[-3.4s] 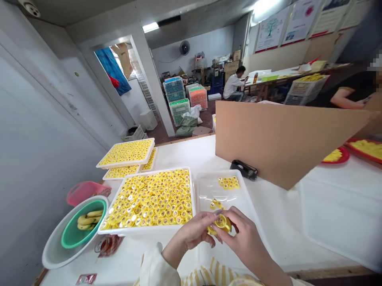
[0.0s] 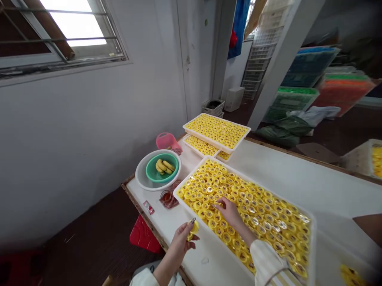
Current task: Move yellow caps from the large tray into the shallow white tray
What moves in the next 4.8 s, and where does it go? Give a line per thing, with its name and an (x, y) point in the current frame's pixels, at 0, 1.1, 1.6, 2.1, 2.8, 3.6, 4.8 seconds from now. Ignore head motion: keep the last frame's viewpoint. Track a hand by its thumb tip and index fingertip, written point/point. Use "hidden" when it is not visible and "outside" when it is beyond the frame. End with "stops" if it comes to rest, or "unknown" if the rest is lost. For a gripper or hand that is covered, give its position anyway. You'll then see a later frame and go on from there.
handful of yellow caps: (193, 230) (182, 215) (177, 213) (191, 199) hidden hidden hidden
left hand: (195, 221)/(194, 227) (184, 204)/(187, 214) (177, 205)/(179, 205) (192, 200)/(189, 193) (225, 189)/(228, 189) (212, 183)/(218, 180) unknown
right hand: (213, 202)/(218, 204) (193, 209)/(190, 204) (189, 203)/(187, 200) (201, 202)/(199, 198) (227, 181)/(228, 180) (221, 178)/(222, 176) outside

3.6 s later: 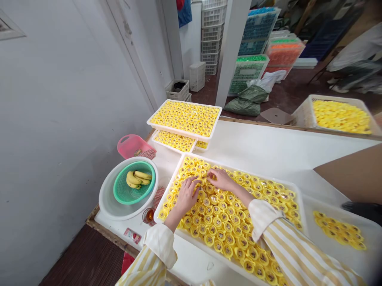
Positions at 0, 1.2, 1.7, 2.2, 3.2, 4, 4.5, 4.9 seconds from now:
bunch of yellow caps: hidden (319, 252) (297, 243) (278, 233) (215, 197) (220, 202) (218, 205) (219, 206)
right hand: (205, 177)/(206, 174) (321, 269)/(325, 254) (296, 248)/(291, 245) unknown

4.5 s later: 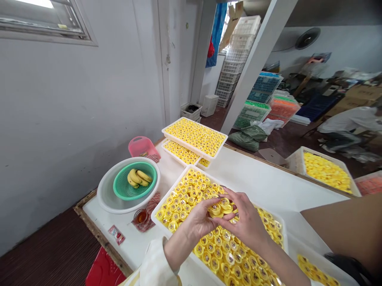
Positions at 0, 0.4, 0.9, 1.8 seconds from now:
bunch of yellow caps: (220, 209) (223, 206) (227, 210) (212, 227)
left hand: (221, 199)/(223, 195) (211, 185)/(225, 190) (202, 187)/(225, 191) (205, 213)/(210, 216)
right hand: (217, 214)/(223, 187) (222, 218)/(226, 193) (226, 225)/(232, 197) (210, 229)/(205, 211)

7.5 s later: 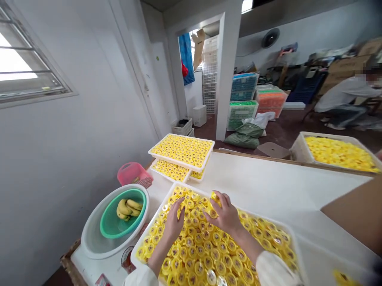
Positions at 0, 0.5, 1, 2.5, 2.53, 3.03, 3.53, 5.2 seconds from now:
cluster of yellow caps: (214, 204) (199, 202) hidden hidden hidden hidden hidden hidden
left hand: (183, 209)/(186, 199) (184, 209)/(191, 203) (195, 208)/(200, 206) (198, 211)/(202, 206) (199, 210)/(201, 207) (200, 209)/(199, 210) (200, 212)/(204, 200) (212, 219)/(211, 204)
right hand: (207, 210)/(209, 201) (193, 203)/(200, 191) (203, 195)/(206, 197) (208, 207)/(207, 202) (207, 206)/(207, 202) (205, 205)/(207, 204) outside unknown

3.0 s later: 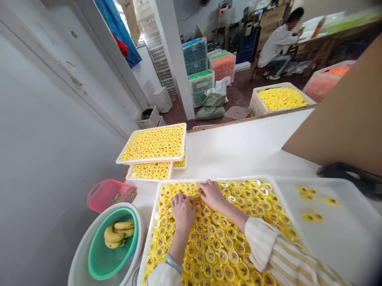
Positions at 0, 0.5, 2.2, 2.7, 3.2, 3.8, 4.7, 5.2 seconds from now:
small cluster of yellow caps: (307, 193) (307, 193) hidden (198, 190) (197, 192) hidden hidden hidden
left hand: (191, 199)/(191, 201) (193, 201)/(193, 188) (206, 203)/(200, 189) (208, 209)/(205, 198) (196, 205)/(196, 196) (196, 198)/(197, 187) (206, 194)/(203, 193) (199, 198)/(205, 197)
right hand: (195, 193)/(197, 191) (308, 207)/(326, 196) unknown

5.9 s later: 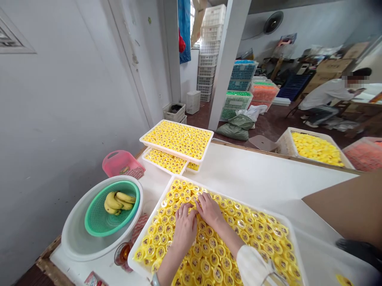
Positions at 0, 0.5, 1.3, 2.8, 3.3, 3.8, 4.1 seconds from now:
small cluster of yellow caps: hidden hidden hidden outside (340, 275) (304, 251) (217, 216)
left hand: (192, 216)/(198, 213) (200, 215)/(205, 206) (207, 236)/(208, 219) (204, 228)/(210, 214) (206, 232)/(212, 217) (215, 245)/(219, 223) (215, 246)/(219, 225)
right hand: (198, 199)/(197, 200) (211, 210)/(208, 204) (209, 209)/(207, 206) (338, 281)/(342, 270) unknown

